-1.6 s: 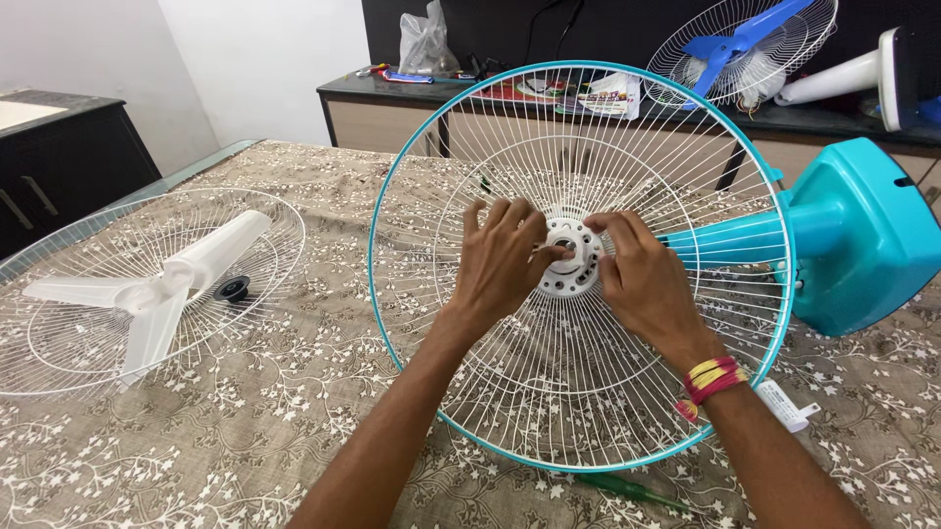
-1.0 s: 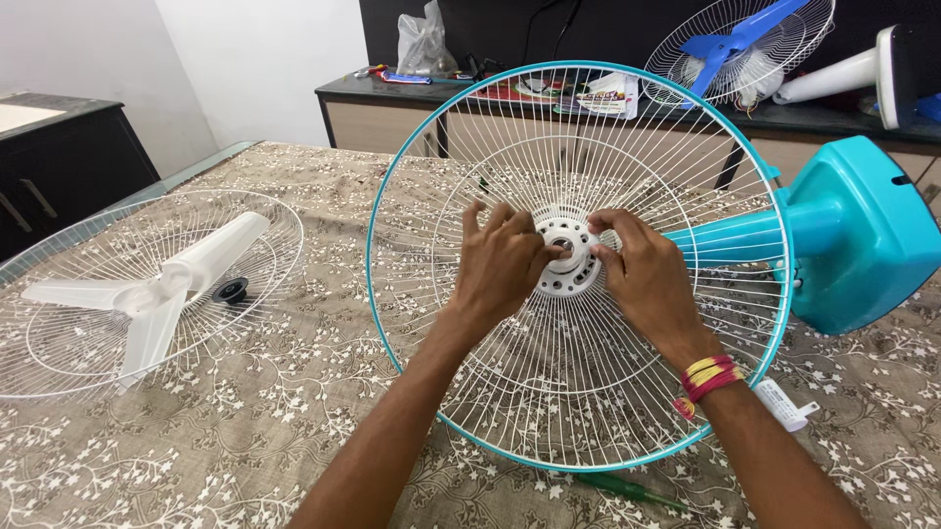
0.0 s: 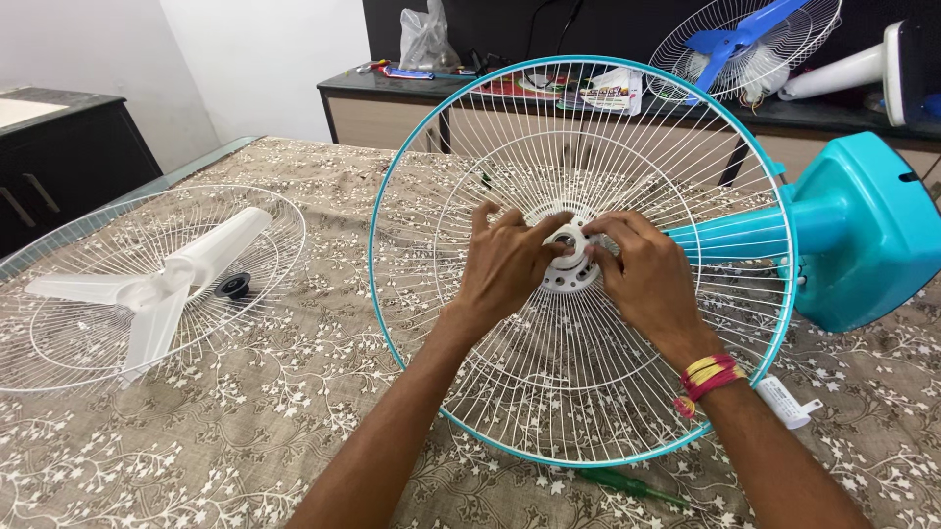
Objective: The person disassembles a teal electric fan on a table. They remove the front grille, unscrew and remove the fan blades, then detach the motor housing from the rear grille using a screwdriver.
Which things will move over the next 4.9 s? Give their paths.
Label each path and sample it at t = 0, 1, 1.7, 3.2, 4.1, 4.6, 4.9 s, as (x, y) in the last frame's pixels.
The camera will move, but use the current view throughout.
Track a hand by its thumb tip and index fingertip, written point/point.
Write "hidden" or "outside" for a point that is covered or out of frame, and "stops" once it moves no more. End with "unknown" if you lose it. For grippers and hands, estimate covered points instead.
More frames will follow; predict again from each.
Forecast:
left hand: (565, 242)/(568, 219) (563, 255)/(537, 253) (565, 251)/(538, 241) (568, 252)/(547, 230) (562, 252)/(559, 231) stops
right hand: (585, 252)/(587, 236) (586, 255)/(588, 227) (575, 277)/(583, 229) (559, 272)/(573, 223) (559, 291)/(567, 229) (574, 261)/(572, 238) (576, 261)/(572, 244)

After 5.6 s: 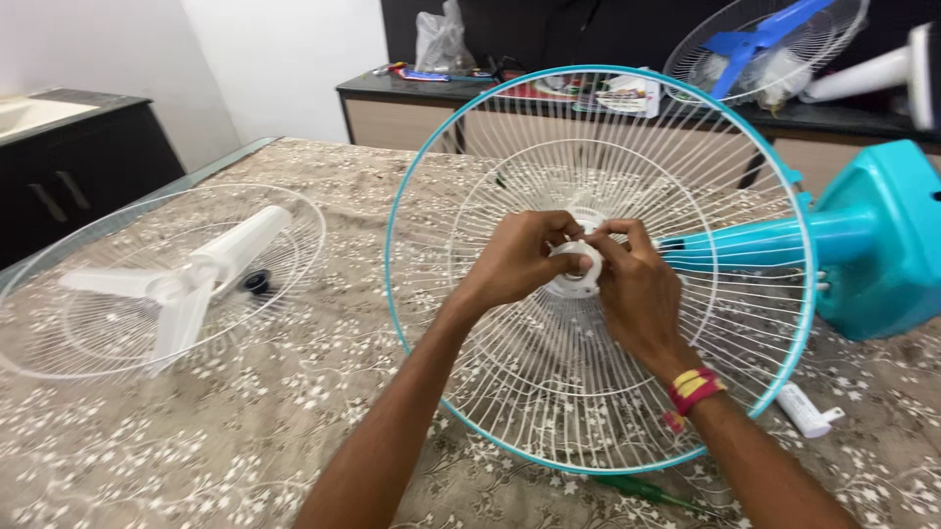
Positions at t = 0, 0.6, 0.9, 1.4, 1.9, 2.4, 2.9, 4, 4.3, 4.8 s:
white plastic lock nut: (576, 264) (268, 206) (256, 248) (240, 305) stops
teal-rimmed wire fan grille: (591, 264) (591, 264) (591, 264) (591, 264) (592, 263) (571, 288) (577, 316) (549, 353) (543, 285) (465, 172)
left hand: (586, 266)/(577, 246) (274, 206)/(284, 191) (240, 258)/(232, 247) (249, 287)/(247, 282) (395, 222)/(405, 237) (392, 273)/(422, 267) (387, 278)/(425, 275) (359, 278)/(400, 284) (340, 257)/(384, 258) (386, 256)/(396, 255)
right hand: (591, 263)/(584, 241) (575, 265)/(578, 253) (570, 266)/(577, 257) (570, 264)/(575, 255) (572, 266)/(577, 261) (564, 287)/(563, 282) (561, 321)/(561, 318) (689, 220)/(705, 210) (753, 166)/(745, 149) (636, 231)/(630, 224)

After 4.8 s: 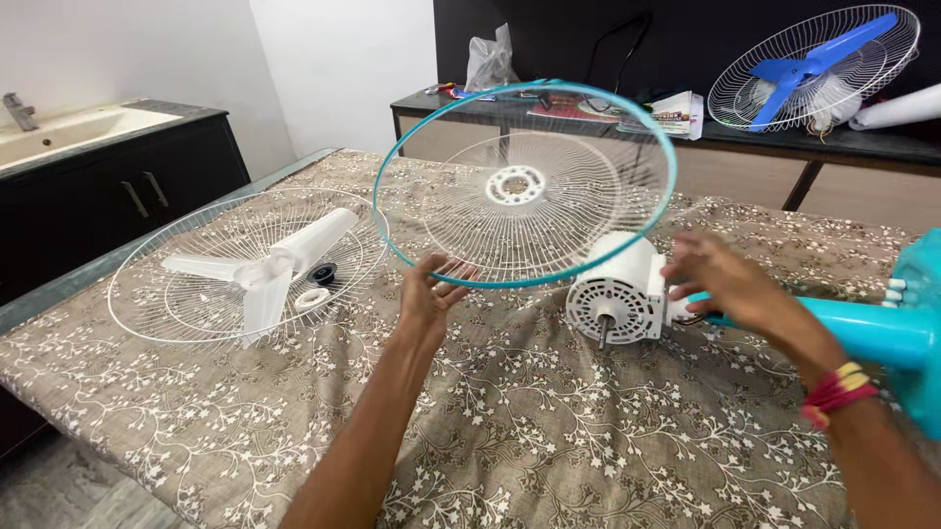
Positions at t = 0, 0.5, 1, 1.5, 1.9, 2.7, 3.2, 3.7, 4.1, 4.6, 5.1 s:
teal-rimmed wire fan grille: (520, 185) (486, 212) (496, 209) (474, 196) stops
teal fan body with white motor: (823, 325) (817, 323) (823, 325) (821, 321) (820, 319) (823, 322) (826, 318) (859, 286) (852, 292) (842, 284) (846, 278)
left hand: (439, 259)/(446, 259) (451, 269)/(443, 275) (485, 239)/(474, 256) (444, 224)/(452, 232) (458, 256)/(464, 258) (592, 317)/(585, 282) (602, 306)/(594, 271) (636, 284)/(608, 245) (644, 324)/(616, 270) (668, 337)/(616, 240) (669, 339)/(622, 252)
right hand: (679, 245)/(672, 241) (638, 315)/(639, 277) (638, 320)/(635, 282) (637, 319)/(638, 280) (639, 316)/(642, 282) (656, 352)/(645, 266) (679, 326)/(667, 257) (703, 323)/(708, 272) (696, 334)/(700, 295) (696, 330)/(686, 274) (769, 461)/(706, 405)

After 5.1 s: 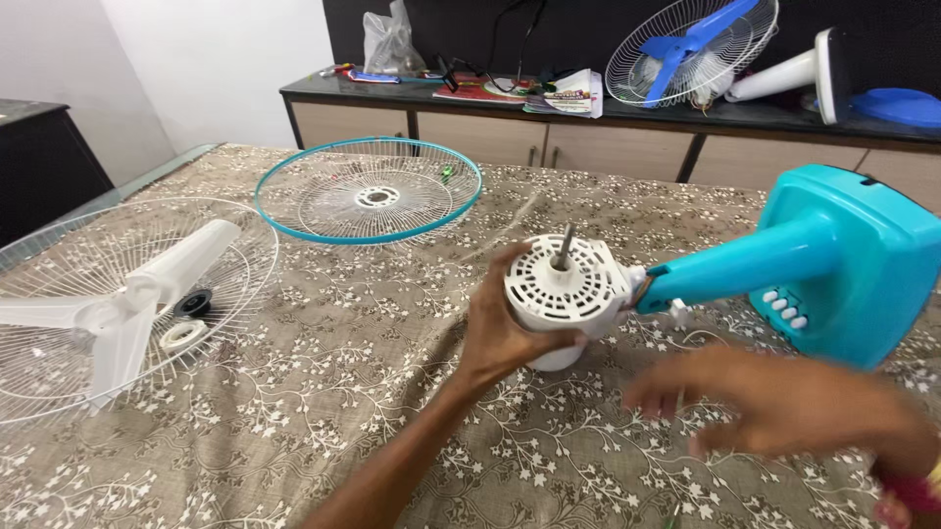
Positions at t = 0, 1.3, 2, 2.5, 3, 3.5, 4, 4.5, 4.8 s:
green screwdriver: (670, 522) (602, 237) (593, 244) (592, 246) (588, 255) (589, 246) (592, 247) (595, 242) (583, 247)
right hand: (688, 453)/(626, 401) (614, 227)/(605, 187) (601, 240)/(591, 204) (574, 261)/(582, 208) (579, 267)/(572, 225) (564, 267)/(575, 210) (583, 261)/(572, 193) (573, 257)/(582, 197) (575, 253)/(576, 182)

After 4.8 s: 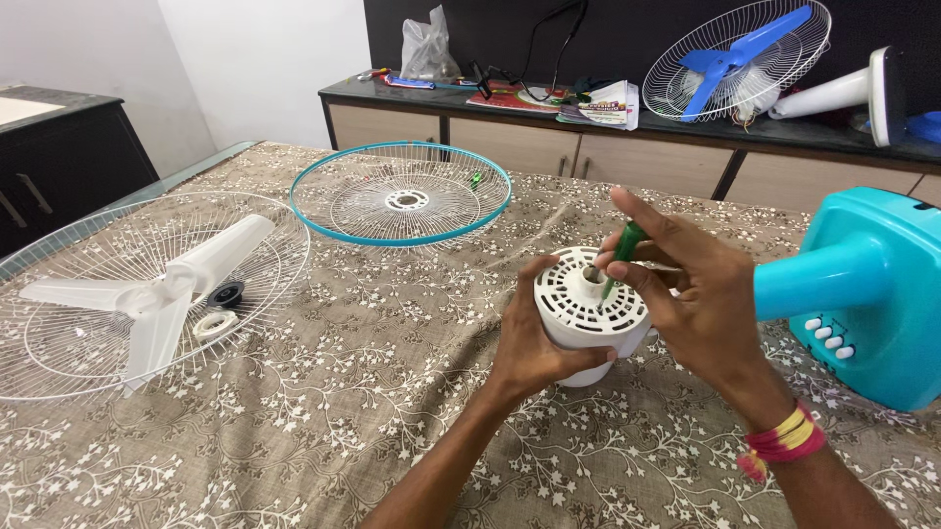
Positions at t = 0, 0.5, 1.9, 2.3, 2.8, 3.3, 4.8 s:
teal fan body with white motor: (779, 287) (778, 287) (790, 281) (785, 284) (784, 285) (788, 285) (812, 280)
green screwdriver: (620, 259) (622, 253) (629, 254) (627, 251) (629, 251) (628, 252) (682, 227)
right hand: (612, 264)/(617, 192) (601, 272)/(616, 209) (616, 260)/(622, 208) (619, 258)/(618, 207) (625, 253)/(628, 204) (622, 259)/(627, 205) (688, 227)/(682, 179)

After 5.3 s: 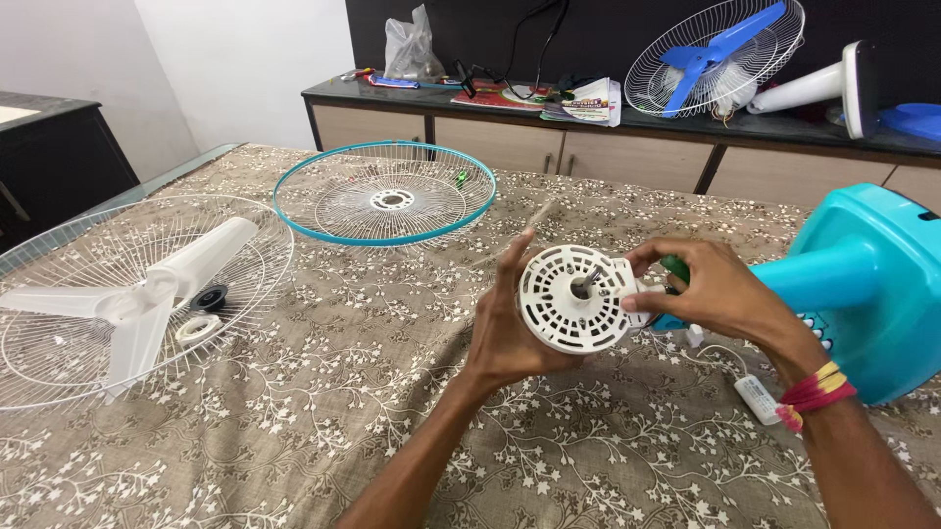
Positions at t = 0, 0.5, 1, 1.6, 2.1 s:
teal fan body with white motor: (787, 282) (791, 308) (785, 344) (782, 355) (783, 370)
green screwdriver: (675, 267) (638, 285) (605, 310) (608, 309) (614, 396)
left hand: (592, 346)/(526, 229) (572, 361)/(541, 265) (554, 378)/(554, 287) (537, 353)/(562, 292) (540, 331)/(547, 299)
right hand: (621, 305)/(628, 266) (605, 356)/(625, 288) (594, 368)/(597, 313) (600, 359)/(603, 306) (621, 412)/(618, 401)

